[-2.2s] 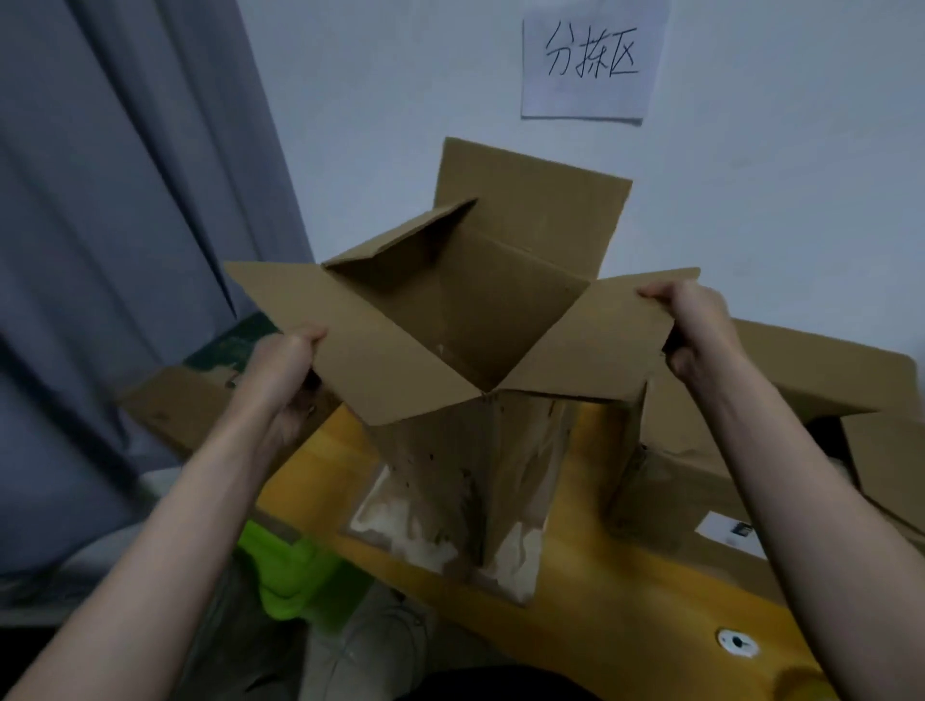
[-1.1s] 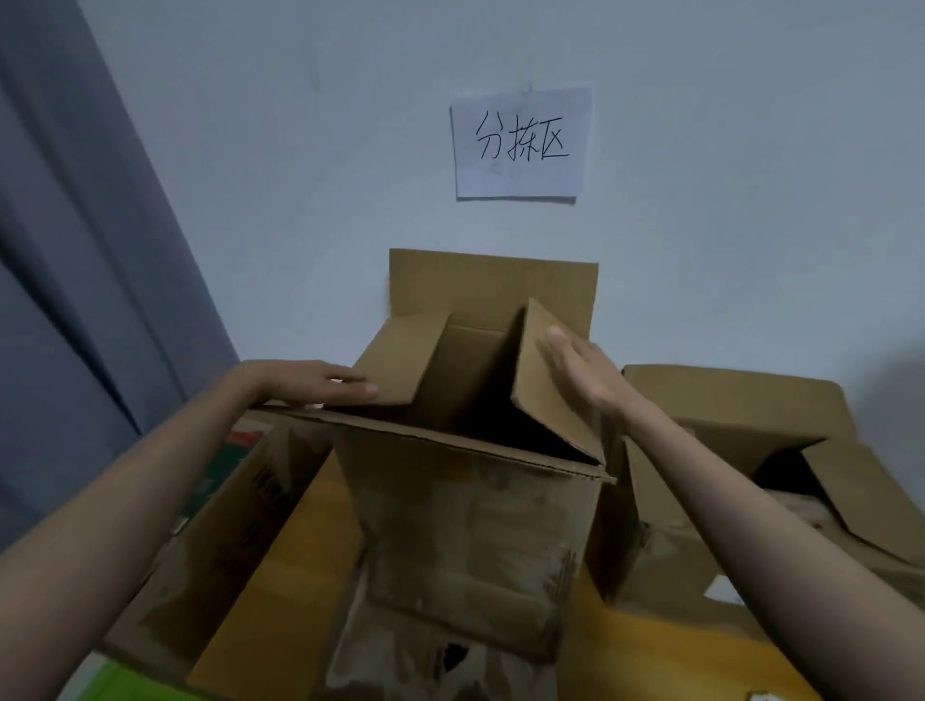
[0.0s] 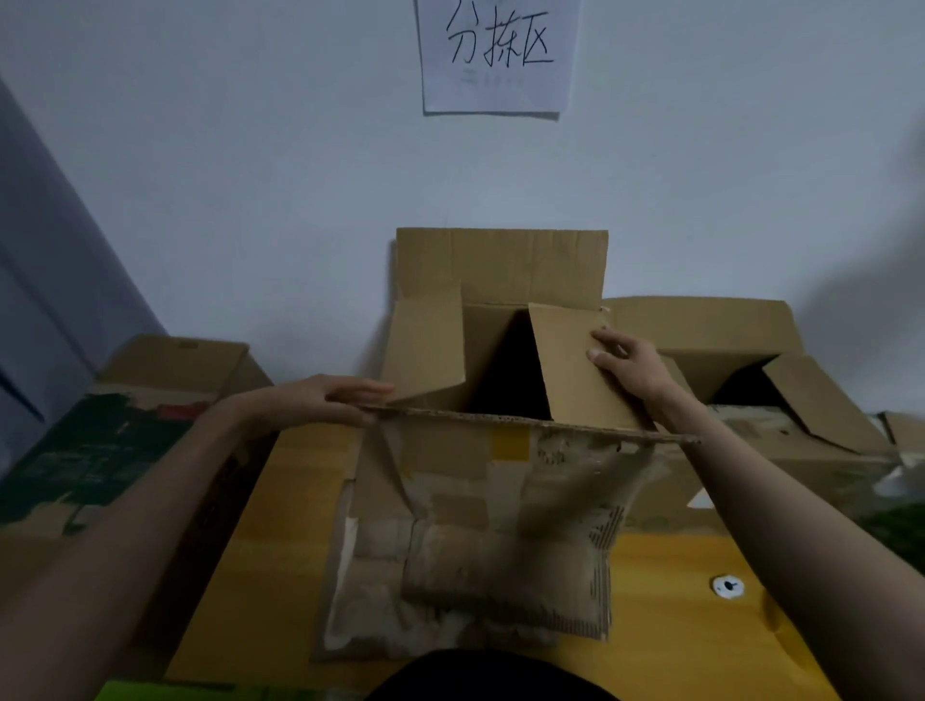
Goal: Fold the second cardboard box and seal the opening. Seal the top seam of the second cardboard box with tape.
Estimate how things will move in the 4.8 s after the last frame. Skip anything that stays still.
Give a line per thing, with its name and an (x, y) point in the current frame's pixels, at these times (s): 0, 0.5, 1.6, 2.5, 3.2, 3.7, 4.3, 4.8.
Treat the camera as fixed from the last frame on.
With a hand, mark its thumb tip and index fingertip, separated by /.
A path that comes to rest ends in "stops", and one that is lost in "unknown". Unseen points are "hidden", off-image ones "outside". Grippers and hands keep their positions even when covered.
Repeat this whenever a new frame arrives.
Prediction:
worn cardboard box with red-marked label: (503, 455) (517, 438) (501, 464) (495, 464) (500, 457) (501, 458) (516, 463) (522, 463)
yellow packing tape roll: (788, 614) (788, 614) (788, 614) (788, 614) (763, 600) (683, 561) (698, 406) (598, 355)
left hand: (379, 428)/(401, 393) (422, 339)/(419, 369) (462, 321)/(401, 275) (597, 422)/(562, 375) (591, 425)/(557, 383) (591, 427)/(558, 380) (591, 389)/(587, 358) (564, 337)/(580, 319)
right hand: (589, 351)/(590, 333) (629, 363)/(618, 358) (600, 430)/(631, 391) (771, 506)/(747, 506) (790, 641)/(762, 614) (707, 585)/(701, 561) (724, 436)/(716, 417) (603, 383)/(600, 367)

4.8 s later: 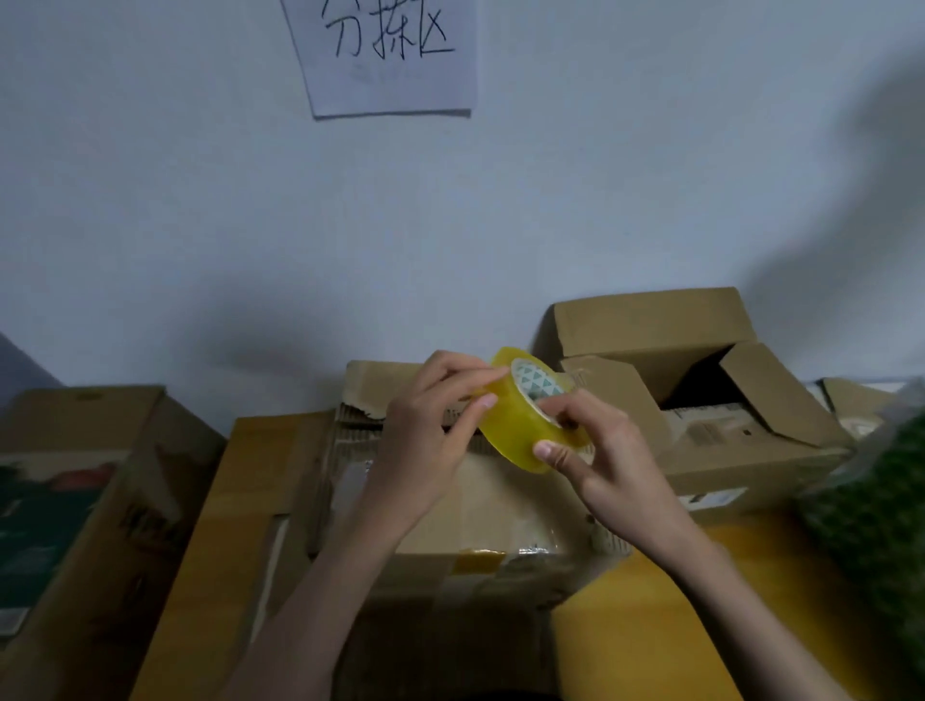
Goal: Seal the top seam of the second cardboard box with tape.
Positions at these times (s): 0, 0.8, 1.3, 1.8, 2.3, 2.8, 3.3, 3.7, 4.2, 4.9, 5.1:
worn cardboard box with red-marked label: (462, 520) (462, 520) (462, 520) (462, 520) (462, 520) (445, 509) (445, 524) (450, 527) (452, 531) (434, 540) (397, 553)
yellow packing tape roll: (526, 409) (457, 394) (434, 410) (426, 426) (419, 427) (418, 426) (390, 438) (546, 442) (555, 452) (553, 463) (516, 490)
left hand: (485, 392)/(501, 369) (371, 348)/(365, 347) (285, 407)/(284, 397) (312, 435)/(307, 427) (308, 425)/(301, 406) (374, 466)/(349, 409) (358, 489)/(333, 428) (364, 495)/(338, 429) (412, 492)/(381, 429) (429, 506)/(394, 441) (402, 517)/(363, 444)
right hand: (533, 442)/(529, 421) (472, 416)/(467, 377) (412, 413)/(418, 376) (406, 432)/(401, 387) (416, 445)/(421, 394) (432, 460)/(444, 412) (407, 465)/(422, 428) (559, 444)/(551, 397) (576, 455)/(558, 407) (556, 481)/(569, 449) (524, 513)/(544, 483)

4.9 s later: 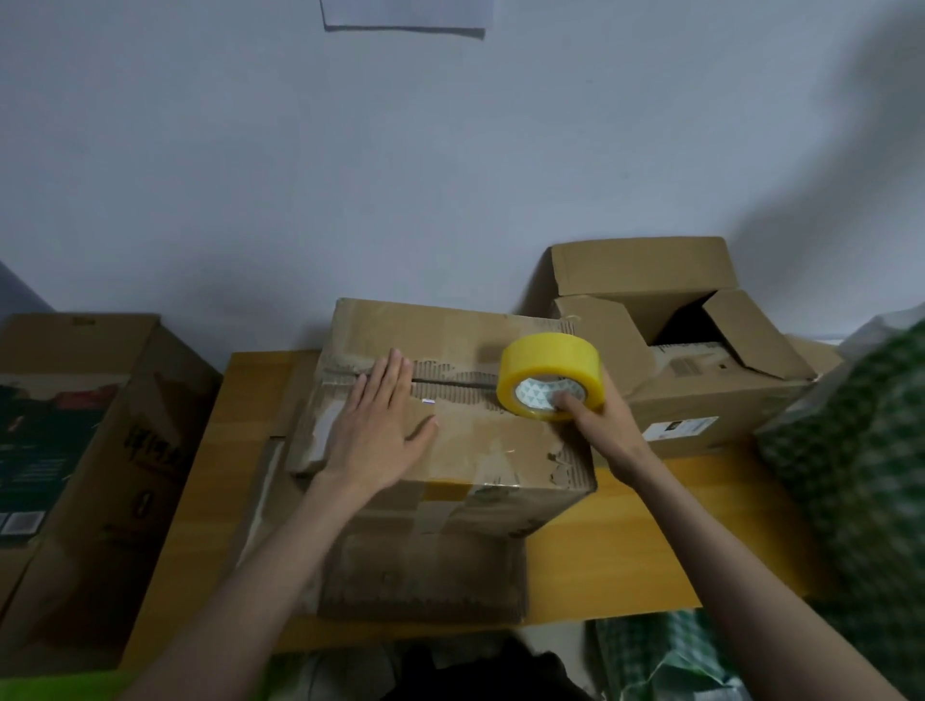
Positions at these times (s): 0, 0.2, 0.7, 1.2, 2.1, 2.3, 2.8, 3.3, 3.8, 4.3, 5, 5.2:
worn cardboard box with red-marked label: (441, 441) (407, 451) (399, 455) (397, 456) (393, 444) (386, 443) (380, 444) (370, 447) (380, 443) stops
yellow packing tape roll: (551, 377) (517, 397) (597, 403) (601, 448) (606, 460) (578, 463) (600, 458) (600, 458) (600, 458) (592, 461) (596, 455) (598, 454)
small white box cutter: hidden hidden (576, 479) (576, 479) hidden hidden hidden hidden (640, 496) (641, 468) (608, 449) (608, 446)
left hand: (438, 411)/(405, 354) (413, 420)/(376, 356) (408, 426)/(372, 364) (412, 429)/(374, 366) (591, 441)/(555, 375) (582, 436)/(550, 374) (578, 434)/(554, 376) (573, 429)/(558, 381) (598, 407)/(575, 409) (595, 455)/(588, 449) (596, 432)/(580, 439) (600, 435)/(584, 441)
right hand: (553, 393)/(565, 367) (525, 416)/(542, 395) (627, 409)/(631, 377) (639, 458)/(622, 420) (629, 474)/(621, 436) (589, 476)/(587, 447) (628, 464)/(606, 472) (576, 487)/(575, 473) (629, 490)/(630, 493) (632, 472)/(623, 445) (590, 445)/(601, 444) (589, 443)/(605, 445)

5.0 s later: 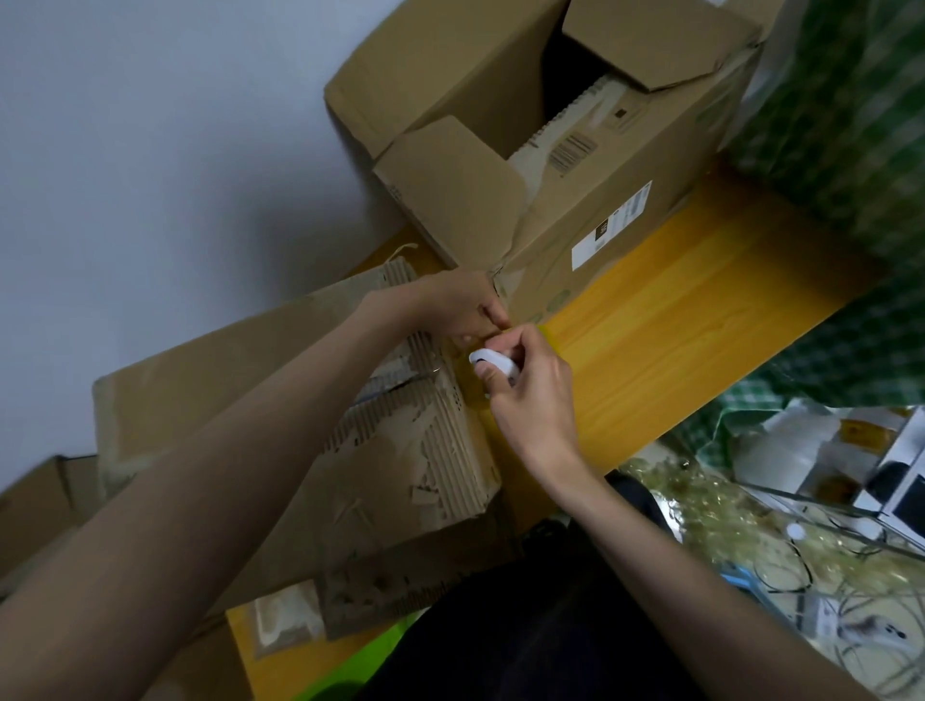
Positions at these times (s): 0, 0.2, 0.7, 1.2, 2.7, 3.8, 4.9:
yellow packing tape roll: (499, 361) (498, 361) (505, 362) (506, 362) (556, 304) (488, 369) (497, 369)
small white box cutter: (494, 363) (492, 360) (511, 417) (589, 387) (595, 397) stops
left hand: (488, 331)/(480, 345) (492, 333)/(481, 347) (499, 346)/(508, 338) (501, 347)/(507, 334) (527, 315)/(486, 295) (466, 341)/(443, 337) (495, 350)/(448, 329)
right hand: (480, 361)/(490, 354) (478, 359)/(493, 354) (515, 414)/(505, 410) (592, 388)/(592, 372) (574, 345)/(589, 292) (490, 428)/(508, 404) (499, 429)/(516, 394)

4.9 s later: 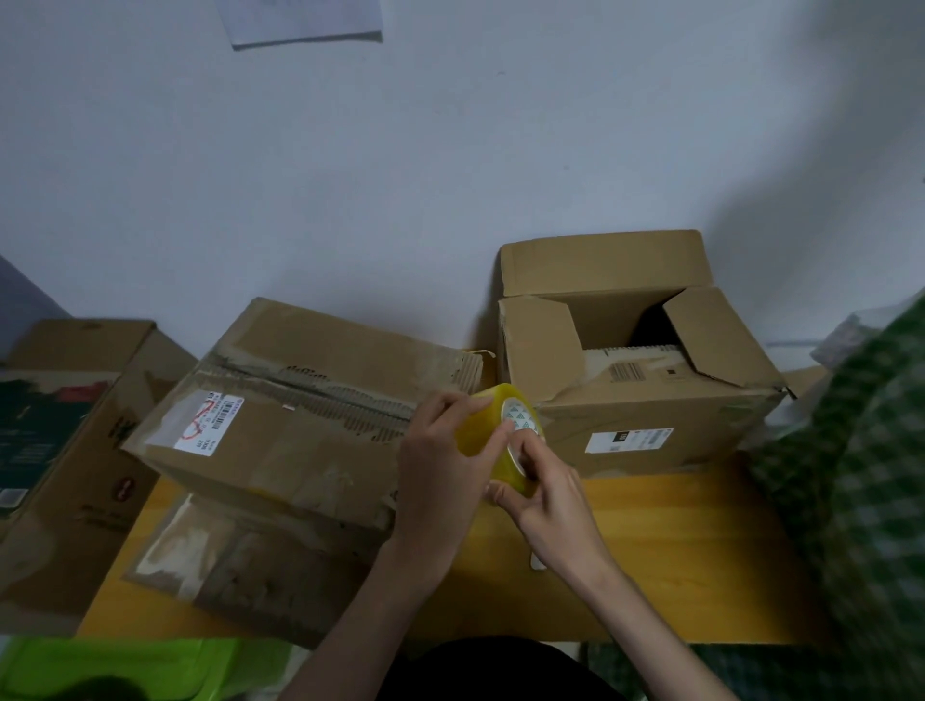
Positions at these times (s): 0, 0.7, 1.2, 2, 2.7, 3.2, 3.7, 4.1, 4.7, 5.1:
worn cardboard box with red-marked label: (301, 452) (301, 452) (301, 452) (301, 452) (301, 452) (301, 452) (301, 452) (301, 452) (301, 452) (315, 424)
yellow packing tape roll: (503, 437) (507, 447) (510, 459) (513, 480) (514, 488) (515, 491) (455, 458) (457, 456) (450, 420) (450, 351)
left hand: (508, 426)/(489, 401) (492, 404)/(493, 398) (471, 412)/(477, 422) (468, 441)/(472, 441) (450, 421)/(433, 390) (476, 334)/(476, 311) (479, 352)/(483, 332) (482, 359)/(492, 340) (471, 345)/(455, 348) (447, 306)/(431, 313)
right hand: (475, 482)/(500, 466) (486, 489)/(520, 481) (498, 478)/(506, 472) (493, 474)/(514, 482) (510, 435)/(505, 468) (514, 466)/(493, 487) (441, 403)/(425, 418) (445, 397)/(424, 417) (449, 384)/(437, 399) (450, 329)/(438, 338)

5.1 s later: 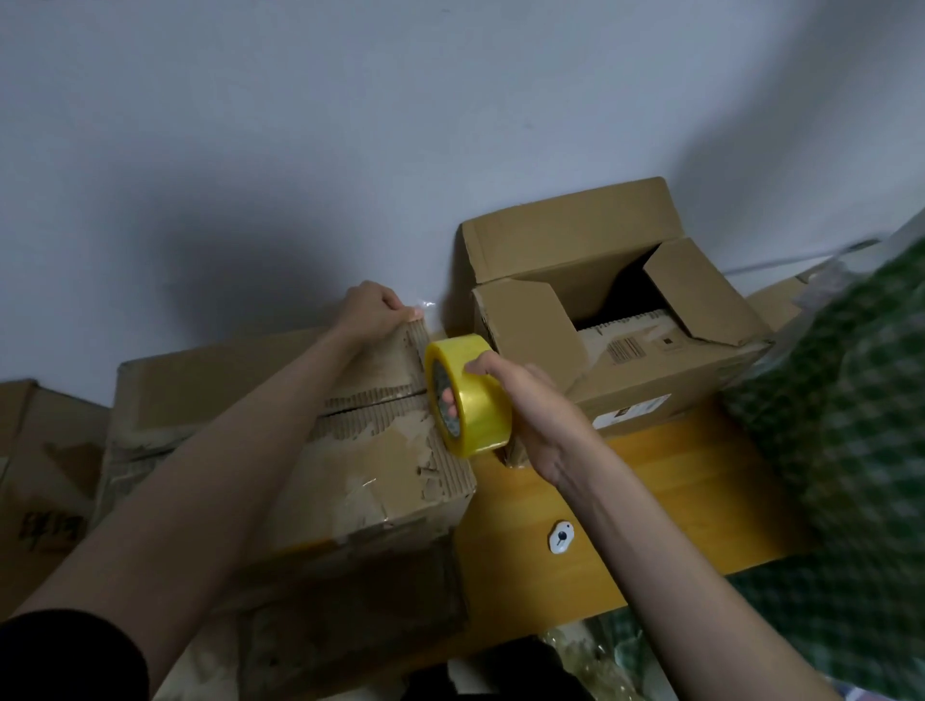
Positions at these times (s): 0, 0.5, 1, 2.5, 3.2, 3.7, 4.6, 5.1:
yellow packing tape roll: (468, 395) (512, 528) (504, 574) (490, 575) (485, 551) (485, 551) (488, 553) (497, 576)
small white box cutter: (561, 538) (561, 538) (561, 538) (561, 538) (561, 544) (561, 548) (526, 511) (497, 515)
left hand: (422, 312)/(404, 322) (421, 309)/(404, 319) (421, 317)/(406, 322) (443, 482)/(442, 426) (459, 478)/(447, 419) (463, 484)/(447, 426) (503, 553)/(499, 551) (507, 567)/(507, 558)
right hand: (467, 372)/(453, 385) (506, 481)/(494, 493) (494, 521)/(527, 506) (480, 534)/(480, 552) (545, 509)/(534, 525) (563, 545)/(566, 534) (522, 512)/(515, 511) (493, 512)/(492, 512)

